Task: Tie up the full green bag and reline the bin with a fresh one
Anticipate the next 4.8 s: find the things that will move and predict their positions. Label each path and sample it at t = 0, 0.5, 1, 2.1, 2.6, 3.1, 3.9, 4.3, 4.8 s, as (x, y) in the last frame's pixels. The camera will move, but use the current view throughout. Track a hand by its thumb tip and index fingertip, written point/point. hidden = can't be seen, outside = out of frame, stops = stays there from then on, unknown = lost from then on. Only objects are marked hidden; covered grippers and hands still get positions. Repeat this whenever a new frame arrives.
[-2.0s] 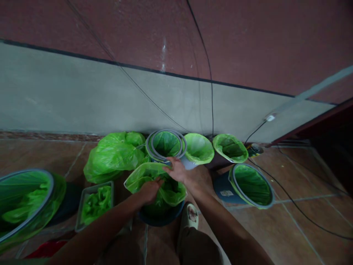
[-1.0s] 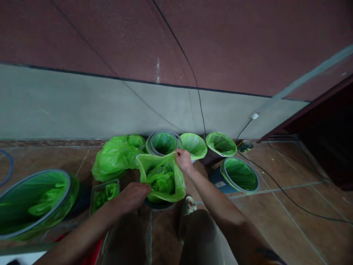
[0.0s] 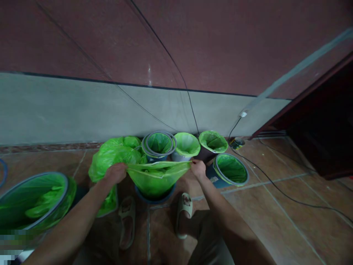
right hand: (191, 164)/(190, 165) (192, 168)/(191, 168) (187, 168)/(185, 166) (186, 166)/(185, 165) (168, 160)/(170, 153) (156, 165)/(156, 171) (163, 156)/(161, 163) (171, 152)/(170, 155) (168, 150)/(164, 148)

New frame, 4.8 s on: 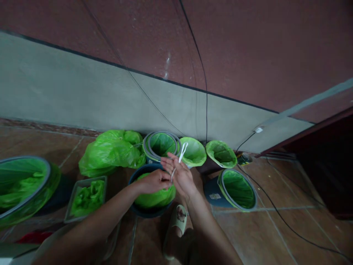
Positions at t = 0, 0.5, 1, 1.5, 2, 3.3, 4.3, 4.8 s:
full green drawstring bag: (154, 196) (152, 191) (152, 191) (154, 189) stops
left hand: (171, 185)/(168, 191) (167, 168)/(164, 176) (166, 173)/(168, 175) (166, 169)/(171, 167) (167, 166)/(169, 169) (164, 158)/(158, 168) (166, 167)/(164, 167) (164, 170)/(169, 172)
right hand: (175, 158)/(169, 154) (167, 170)/(167, 176) (168, 169)/(165, 172) (165, 170)/(164, 169) (176, 167)/(173, 166) (183, 157)/(183, 166) (166, 174)/(167, 179) (169, 168)/(166, 168)

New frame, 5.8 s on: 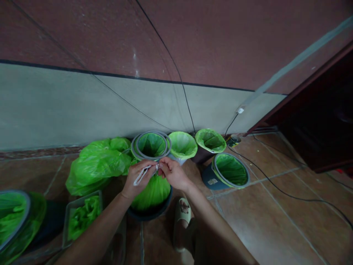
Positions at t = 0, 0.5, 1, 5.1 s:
full green drawstring bag: (151, 193) (152, 193) (151, 191) (94, 151)
empty green plastic bag: (84, 216) (84, 216) (84, 216) (68, 222)
left hand: (155, 167)/(157, 166) (149, 186)/(151, 171) (152, 173)/(151, 176) (86, 157)/(95, 155)
right hand: (159, 163)/(158, 169) (167, 167)/(165, 172) (157, 190)/(152, 168) unknown

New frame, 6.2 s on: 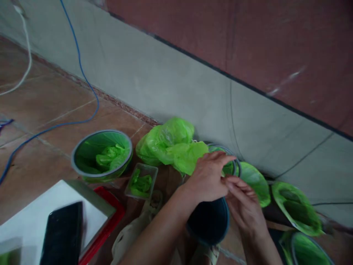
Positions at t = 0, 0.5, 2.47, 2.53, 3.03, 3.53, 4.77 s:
empty green plastic bag: (188, 157) (225, 212) (249, 221) (248, 220) (249, 226) (265, 228) (275, 232)
left hand: (225, 180)/(236, 161) (217, 211)/(220, 213) (242, 176)/(228, 169) (242, 175)/(227, 169) (245, 205)/(224, 181) (238, 229)/(227, 200) (255, 220)/(246, 204)
right hand: (226, 183)/(223, 179) (241, 220)/(235, 222) (274, 225)/(266, 219) (281, 227)/(271, 220) (287, 224)/(274, 213) (316, 230)/(305, 221) unknown

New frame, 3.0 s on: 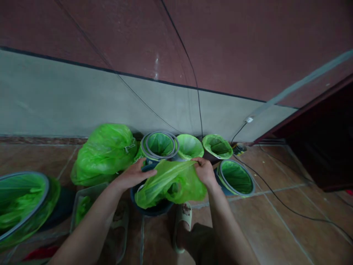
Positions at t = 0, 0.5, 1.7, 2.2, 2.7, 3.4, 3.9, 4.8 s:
empty green plastic bag: (172, 182) (182, 176) (185, 174) (183, 177) (176, 173) (163, 175) (165, 166) (163, 166)
left hand: (155, 170)/(149, 161) (166, 190)/(161, 174) (170, 175)/(168, 168) (170, 167)/(169, 172) (170, 172)/(174, 170) (161, 159)/(158, 155) (142, 156)/(146, 147) (139, 147)/(137, 148)
right hand: (195, 164)/(190, 162) (200, 158)/(198, 156) unknown

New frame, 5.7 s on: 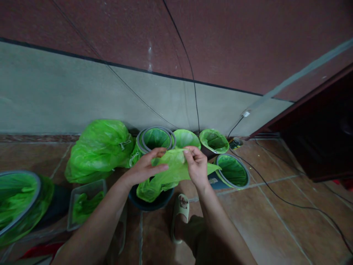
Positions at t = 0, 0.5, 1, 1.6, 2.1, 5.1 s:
empty green plastic bag: (172, 171) (190, 167) (173, 159) (168, 149) (178, 151) (155, 179)
left hand: (167, 166)/(169, 154) (154, 172)/(155, 176) (129, 152)/(132, 147) (165, 171)/(173, 160) (159, 165)/(162, 163) (119, 157)/(120, 150)
right hand: (185, 151)/(183, 152) (234, 149)/(234, 150) (224, 152)/(224, 155) (162, 169)/(161, 173) (196, 162)/(194, 158) (199, 157)/(183, 168)

